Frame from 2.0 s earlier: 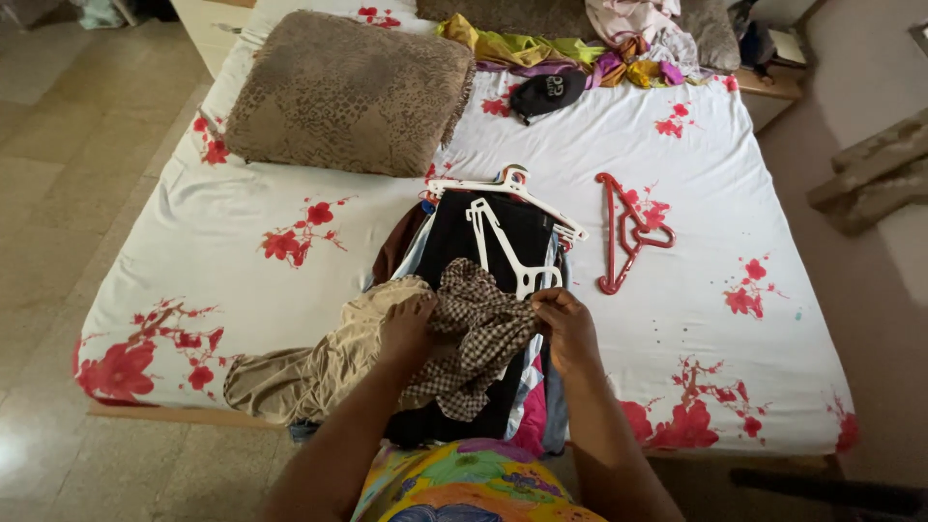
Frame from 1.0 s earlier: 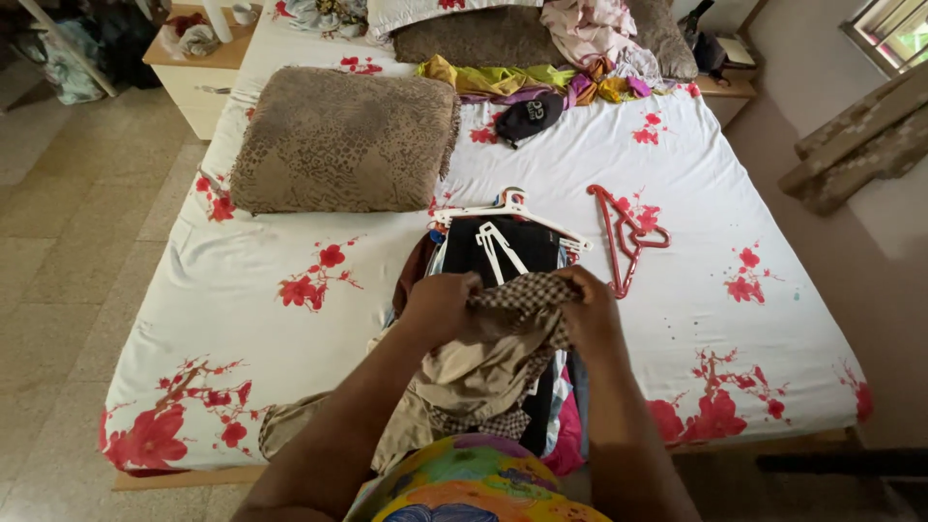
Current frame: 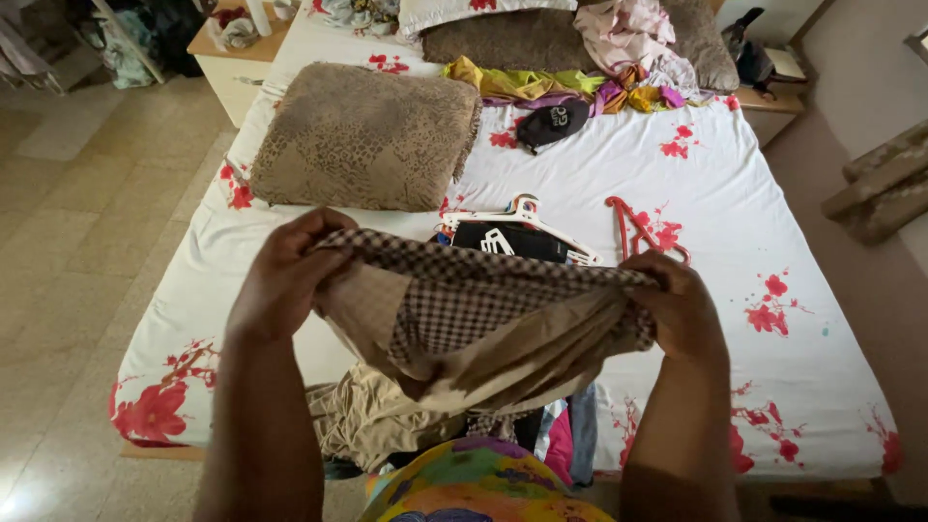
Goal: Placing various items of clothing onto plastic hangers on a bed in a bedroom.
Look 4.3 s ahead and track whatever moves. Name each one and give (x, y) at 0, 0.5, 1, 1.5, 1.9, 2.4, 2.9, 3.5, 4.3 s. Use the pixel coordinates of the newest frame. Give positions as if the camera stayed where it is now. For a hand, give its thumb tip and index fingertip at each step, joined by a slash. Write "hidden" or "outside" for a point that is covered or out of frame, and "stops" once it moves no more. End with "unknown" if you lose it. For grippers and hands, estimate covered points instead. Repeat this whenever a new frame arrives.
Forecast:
beige and brown checkered garment: (471, 334) (459, 352) (454, 353) (450, 359) (447, 363) (449, 373) (453, 374) (453, 380) (448, 382)
left hand: (343, 260)/(353, 241) (353, 278)/(362, 270) (440, 310)/(428, 297) (431, 335)/(422, 336) (422, 309)/(409, 299) (434, 320)/(414, 308) (448, 303)/(445, 302) (466, 310)/(467, 304) (452, 310)/(452, 305)
right hand: (629, 296)/(625, 274) (608, 276)/(598, 280) (547, 276)/(537, 272) (501, 325)/(497, 308) (509, 313)/(509, 299) (512, 300)/(512, 298) (518, 291)/(516, 290) (486, 309)/(484, 305) (473, 317)/(466, 308)

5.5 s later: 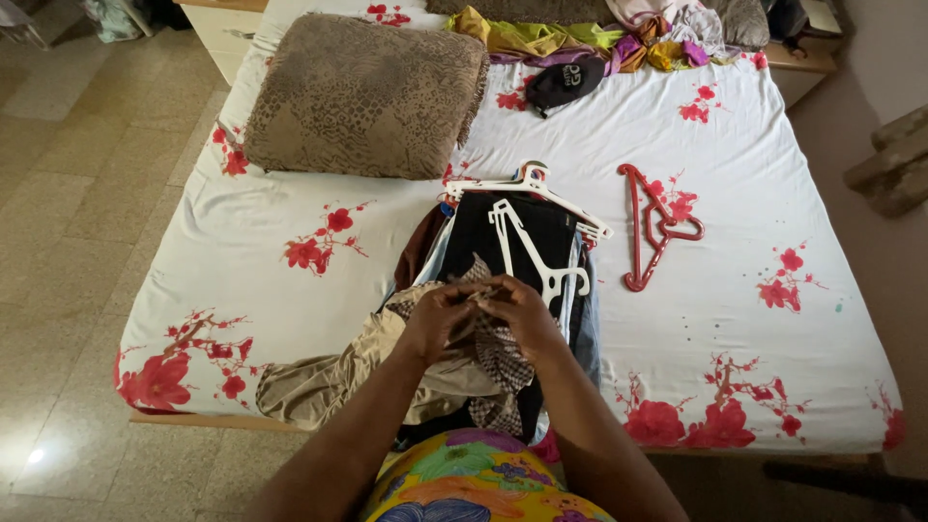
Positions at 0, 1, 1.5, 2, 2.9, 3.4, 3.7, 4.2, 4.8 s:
left hand: (471, 301)/(479, 285) (466, 313)/(467, 314) (443, 324)/(442, 322) (447, 326)/(445, 334) (456, 302)/(453, 299) (466, 299)/(467, 299) stops
right hand: (483, 302)/(482, 283) (514, 265)/(511, 262) (504, 294)/(507, 288) (475, 303)/(482, 303) (475, 299)/(477, 301) stops

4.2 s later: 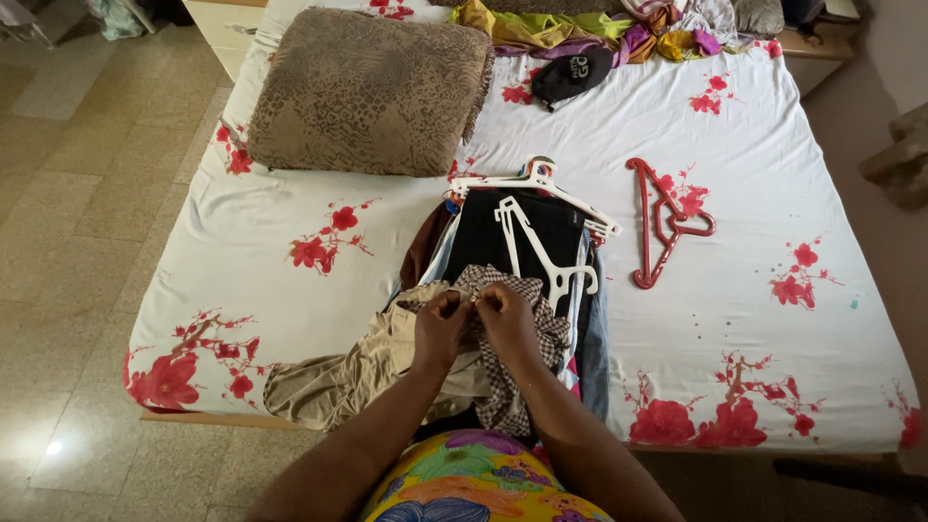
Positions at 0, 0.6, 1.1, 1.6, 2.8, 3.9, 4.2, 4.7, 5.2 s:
left hand: (469, 302)/(470, 305) (468, 300)/(469, 299) (468, 299)/(466, 298) (461, 299)/(460, 300) (465, 321)/(472, 307) (450, 326)/(445, 323) (453, 335)/(449, 324) (454, 334)/(447, 325) (465, 335)/(452, 339)
right hand: (478, 301)/(478, 300) (477, 303)/(478, 300) (475, 306)/(475, 298) (469, 312)/(466, 302) (484, 319)/(472, 304) (539, 263)/(539, 254) (505, 304)/(505, 306) (518, 306)/(520, 304) (503, 305)/(513, 301)

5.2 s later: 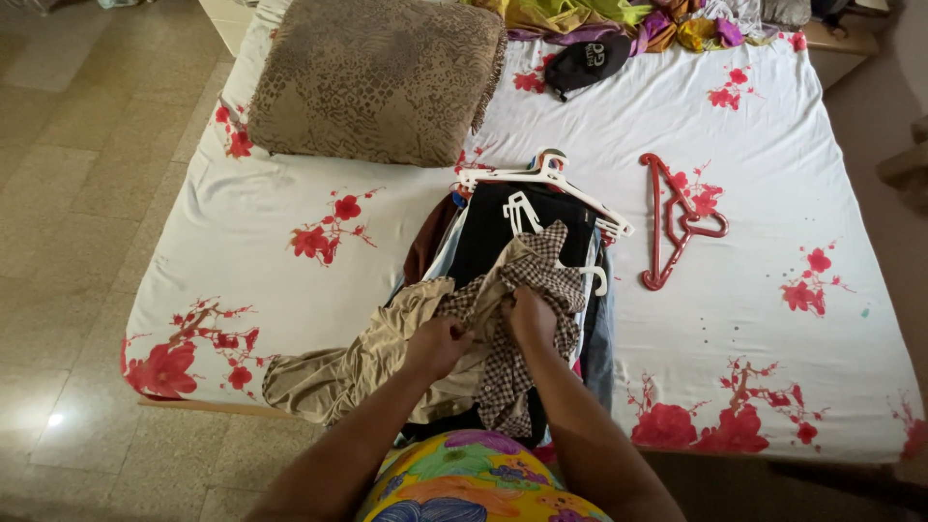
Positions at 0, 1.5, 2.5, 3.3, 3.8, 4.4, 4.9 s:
beige and brown checkered garment: (473, 348) (469, 361) (471, 370) stops
left hand: (471, 334)/(458, 336) (486, 293)/(481, 296) (490, 301)/(488, 300) (488, 305)/(487, 301) (487, 311)/(482, 309) (479, 311)/(483, 313) (475, 316)/(475, 311)
right hand: (510, 302)/(520, 298) (508, 299)/(515, 291) (500, 304)/(500, 296) (498, 305)/(498, 302) (498, 311)/(491, 305) (498, 323)/(486, 310) (491, 326)/(482, 311)

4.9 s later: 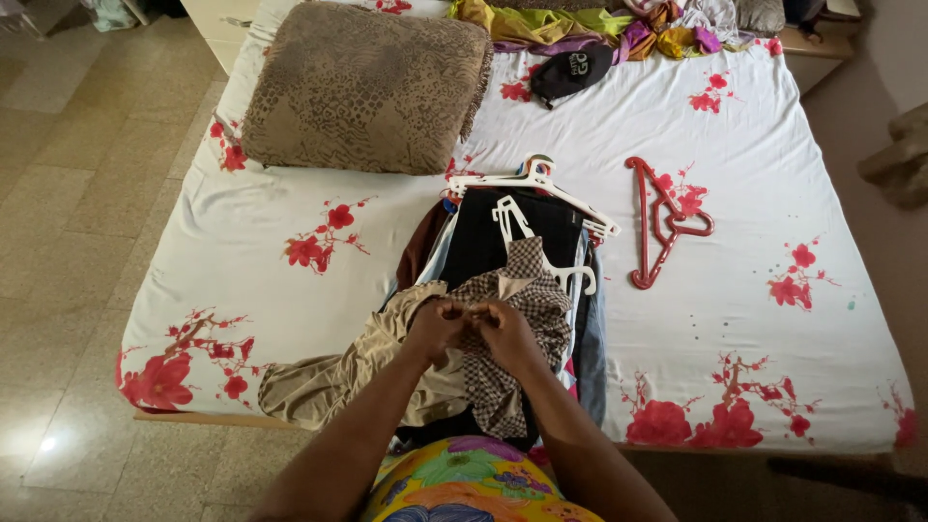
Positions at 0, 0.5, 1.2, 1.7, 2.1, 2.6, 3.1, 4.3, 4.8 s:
beige and brown checkered garment: (457, 368) (460, 374) (469, 355) (493, 318) (513, 296) (474, 307) (472, 310) (456, 305) (454, 308)
left hand: (467, 316)/(467, 312) (474, 325)/(478, 319) (476, 330)/(473, 318) (427, 324)/(424, 313) (349, 310)/(345, 293) (393, 340)/(387, 341) (423, 346)/(415, 340) (414, 373)/(410, 365) (391, 335)/(386, 323)
right hand: (481, 325)/(472, 310) (484, 323)/(479, 306) (536, 279)/(532, 267) (703, 185)/(706, 175) (819, 122)/(828, 119) (562, 162)/(570, 140) (495, 320)/(512, 320) (440, 346)/(448, 343) (479, 333)/(498, 323)

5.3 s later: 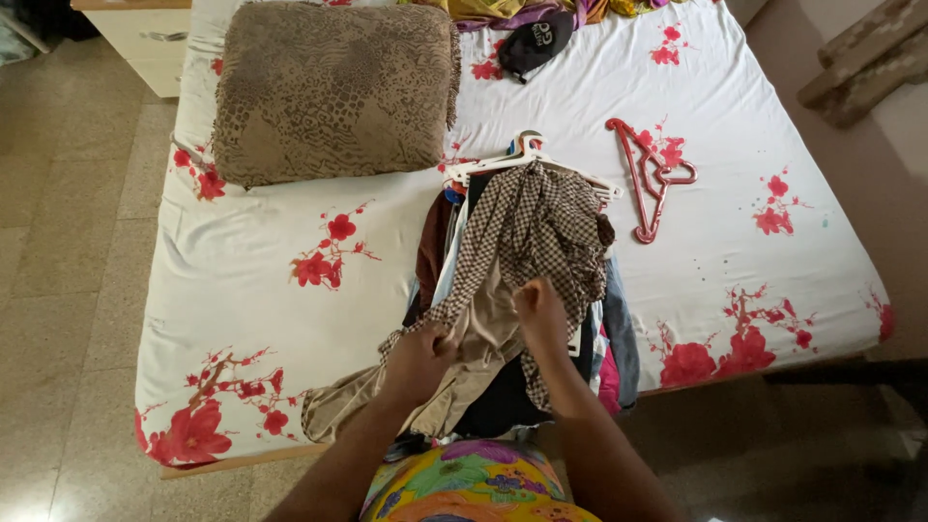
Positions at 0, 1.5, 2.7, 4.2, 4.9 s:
beige and brown checkered garment: (486, 302) (483, 302) (515, 286) (523, 284) (527, 286)
left hand: (452, 347)/(441, 348) (463, 389)/(446, 390) (496, 244)/(494, 231) (507, 237)/(496, 243) (511, 240)/(504, 240)
right hand: (519, 294)/(523, 292) (496, 333)/(503, 334) (524, 234)/(520, 235) stops

